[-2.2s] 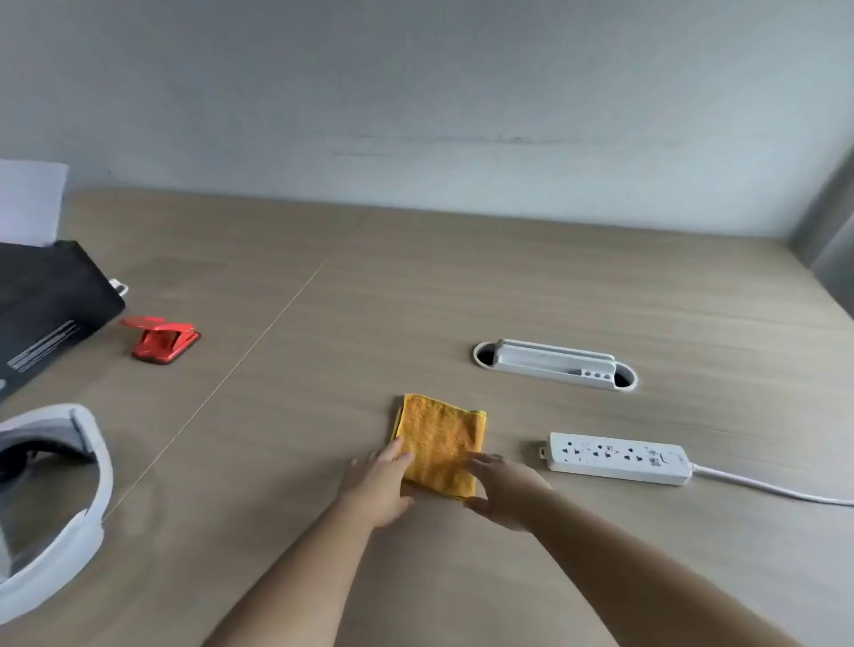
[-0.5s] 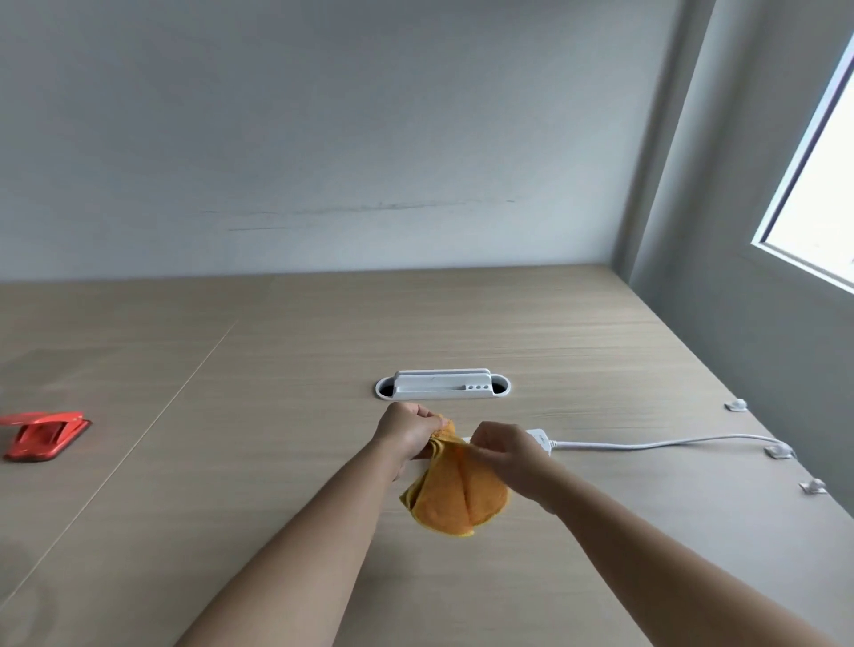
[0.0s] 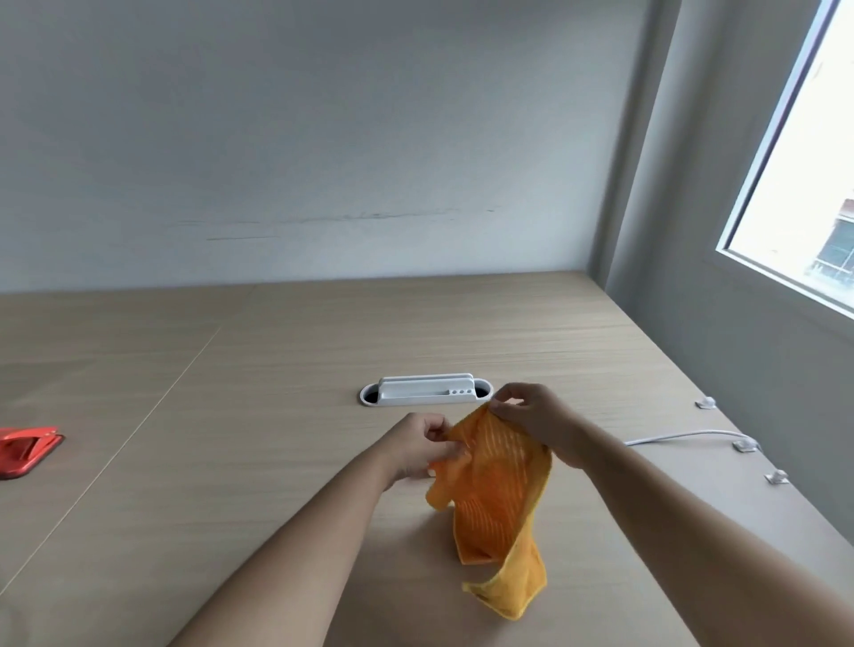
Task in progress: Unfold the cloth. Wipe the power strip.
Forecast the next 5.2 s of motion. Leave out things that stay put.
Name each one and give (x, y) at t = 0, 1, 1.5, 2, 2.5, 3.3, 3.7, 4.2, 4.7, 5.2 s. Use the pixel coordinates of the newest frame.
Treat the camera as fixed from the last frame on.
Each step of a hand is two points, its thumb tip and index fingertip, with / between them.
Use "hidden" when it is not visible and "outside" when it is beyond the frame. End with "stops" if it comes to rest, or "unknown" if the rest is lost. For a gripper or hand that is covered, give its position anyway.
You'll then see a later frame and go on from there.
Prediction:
yellow cloth: (494, 496) (524, 462) (568, 473) (472, 436) (457, 472) (467, 436) (469, 469) (496, 448) (484, 451) (481, 451)
left hand: (467, 449)/(464, 445) (462, 411)/(452, 393) (491, 485)/(494, 472) (442, 484)/(420, 437) (440, 477)/(433, 449) (444, 479)/(436, 447) (447, 474)/(443, 448) stops
right hand: (488, 404)/(488, 410) (536, 427)/(521, 427) (570, 463)/(550, 439) (470, 446)/(462, 434) (459, 470)/(436, 473) (477, 442)/(459, 434) (477, 467)/(469, 477) (496, 453)/(483, 436) (494, 475)/(472, 455) (482, 466)/(455, 446)

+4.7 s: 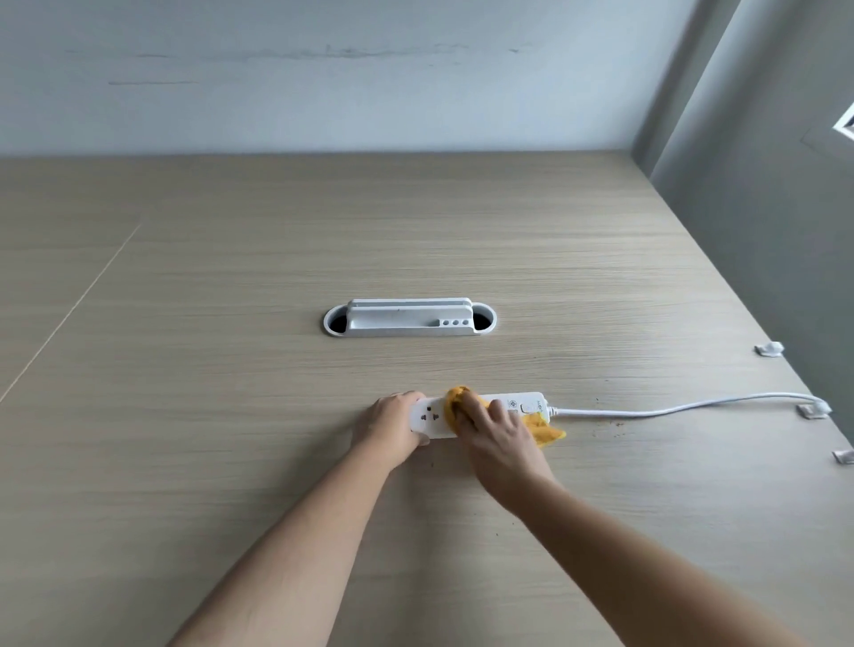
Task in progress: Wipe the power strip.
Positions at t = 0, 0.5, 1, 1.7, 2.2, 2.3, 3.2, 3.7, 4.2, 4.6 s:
yellow cloth: (480, 414) (477, 412) (468, 401) (430, 409) (483, 385) (450, 411) (542, 364) (570, 406) (439, 408) (548, 406)
left hand: (428, 439)/(430, 405) (425, 437)/(429, 406) (429, 443)/(417, 403) (427, 439)/(403, 395) (429, 440)/(423, 398) (430, 436)/(420, 394) (441, 437)/(439, 383) (432, 439)/(427, 396) (428, 433)/(403, 375) (427, 442)/(430, 401)
right hand: (492, 448)/(465, 417) (477, 433)/(443, 403) (467, 416)/(444, 389) (438, 420)/(409, 399) (484, 392)/(467, 377) (460, 421)/(427, 401) (553, 397)/(535, 373) (574, 428)/(566, 397) (430, 424)/(411, 397) (548, 427)/(535, 403)

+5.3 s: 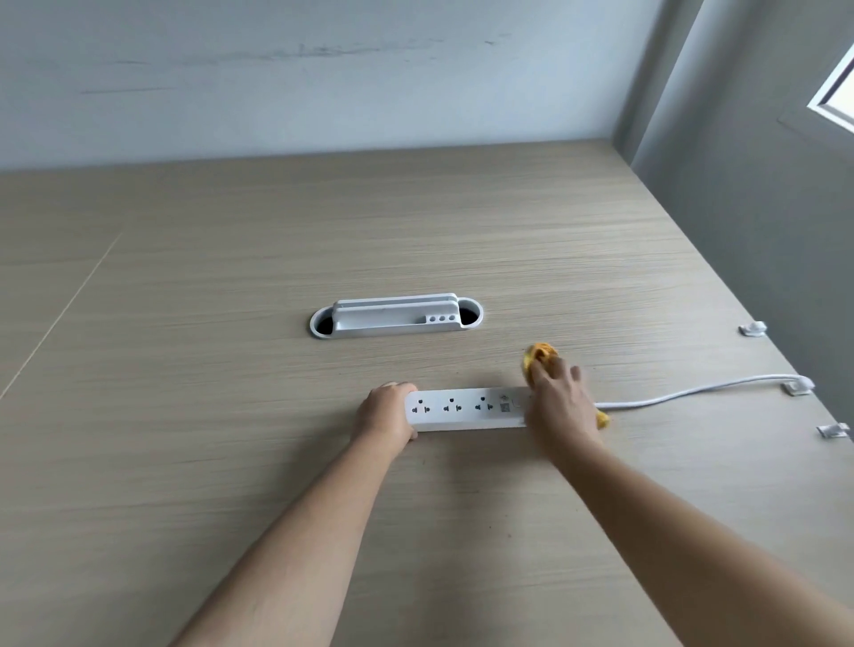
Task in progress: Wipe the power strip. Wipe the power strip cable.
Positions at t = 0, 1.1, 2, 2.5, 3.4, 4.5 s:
yellow cloth: (543, 370) (520, 394) (619, 419) (547, 414) (617, 420) (623, 420)
left hand: (411, 435)/(419, 398) (405, 431)/(408, 406) (482, 430)/(473, 357) (518, 392)/(523, 383) (518, 411)/(520, 388) (512, 408)/(514, 390)
right hand: (544, 397)/(535, 367) (538, 411)/(510, 392) (619, 386)/(612, 393) (556, 403)/(550, 402) (637, 402)/(628, 408) (631, 410)/(627, 411)

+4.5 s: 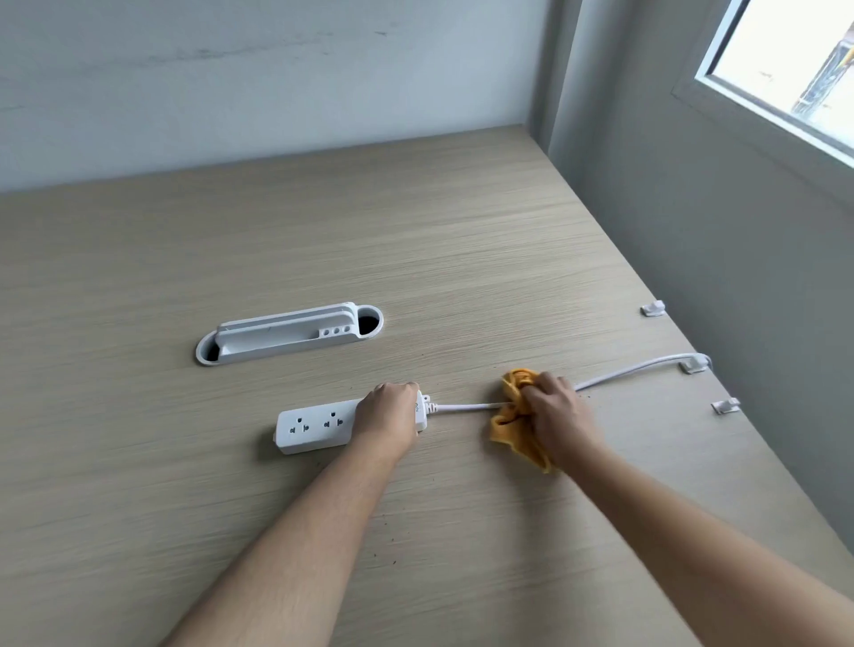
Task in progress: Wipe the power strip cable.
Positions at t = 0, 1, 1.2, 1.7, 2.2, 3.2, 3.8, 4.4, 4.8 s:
yellow cloth: (520, 419) (529, 404) (623, 382) (620, 363) (532, 398) (653, 377) (455, 416) (503, 402) (556, 397)
left hand: (405, 420)/(408, 400) (476, 389)/(484, 392) (471, 394)/(483, 392) (490, 388)/(500, 382) (502, 383)/(510, 387) (505, 390)/(511, 390) (414, 412)/(411, 391) (411, 426)/(418, 398) (416, 429)/(420, 397)
right hand: (526, 409)/(524, 409) (535, 393)/(535, 389) (633, 376)/(630, 367) (622, 347)/(622, 349) (522, 413)/(529, 396) (665, 374)/(661, 364) (465, 397)/(460, 393) (490, 413)/(502, 393) (555, 384)/(561, 393)

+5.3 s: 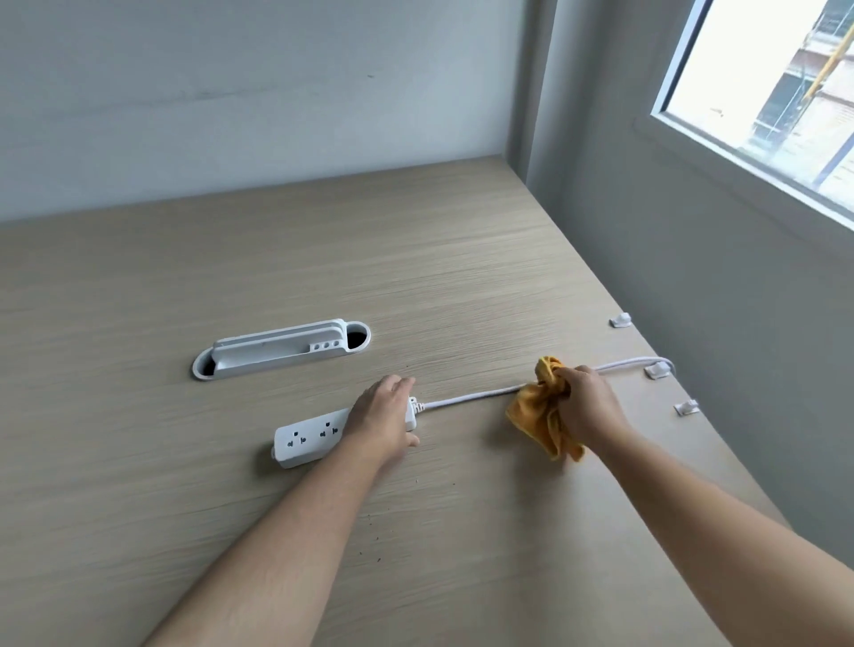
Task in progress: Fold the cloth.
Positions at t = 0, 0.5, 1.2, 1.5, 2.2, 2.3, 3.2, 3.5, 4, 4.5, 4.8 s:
yellow cloth: (544, 410) (453, 519) (414, 560) (414, 570) (402, 565) (381, 565) outside outside outside outside outside
left hand: (419, 440)/(412, 377) (434, 514)/(425, 477) (386, 575)/(393, 512) (323, 534)/(335, 559) (241, 480)/(243, 516) (214, 494)/(206, 529) outside outside outside (305, 590)/(291, 591) (243, 598)/(238, 609)
right hand: (569, 397)/(552, 384) (476, 523)/(473, 484) (402, 522)/(408, 526) (402, 562)/(399, 515) (422, 544)/(410, 487) (467, 513)/(435, 486) (146, 520)/(154, 540) outside (277, 591)/(299, 586) outside outside

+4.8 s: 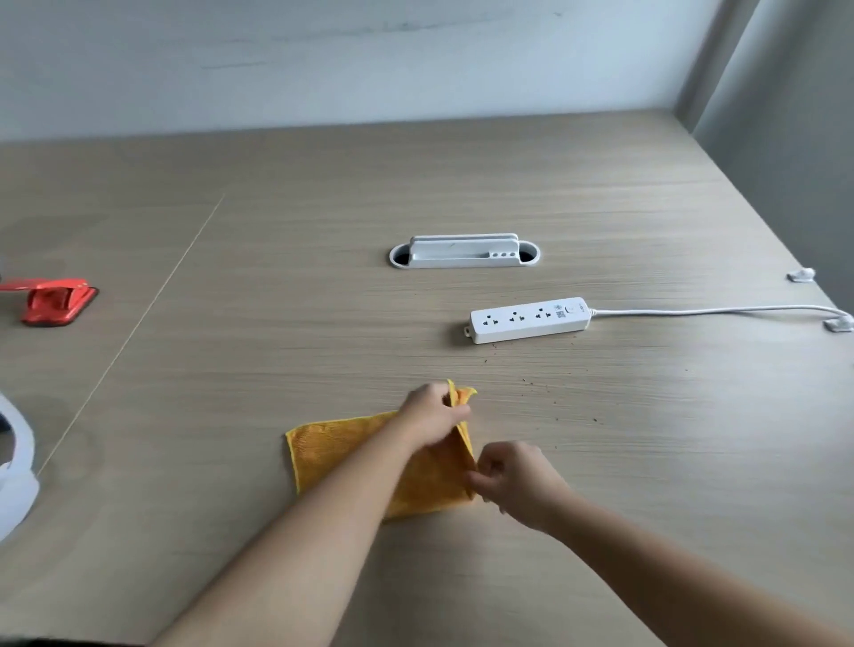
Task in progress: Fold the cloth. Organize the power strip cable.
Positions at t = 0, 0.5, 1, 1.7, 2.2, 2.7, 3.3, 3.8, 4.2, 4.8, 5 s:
yellow cloth: (390, 460) (343, 470) (368, 454) (372, 356) (356, 351) (356, 351) (356, 351) (356, 351) (356, 351) (356, 351) hidden
white power strip with cable: (528, 320) (528, 320) (528, 320) (528, 320) (528, 320) (533, 316) (537, 321) (584, 331) (681, 379) outside outside
left hand: (467, 408)/(461, 415) (315, 457)/(303, 449) (334, 417)/(315, 419) (342, 334)/(324, 330) (418, 312)/(405, 287) (519, 339)/(507, 301) (526, 333)/(518, 309) (586, 353)/(565, 330) (715, 408)/(680, 358) (849, 330)/(847, 347) (810, 344)/(839, 346)
right hand: (468, 477)/(484, 487) (347, 491)/(349, 492) (399, 434)/(403, 431) (400, 348)/(407, 335) (471, 332)/(482, 332) (606, 326)/(607, 311) (602, 314)/(601, 316) (635, 309)/(618, 319) (730, 329)/(710, 337) (853, 392)/(851, 396) (839, 388)/(814, 390)

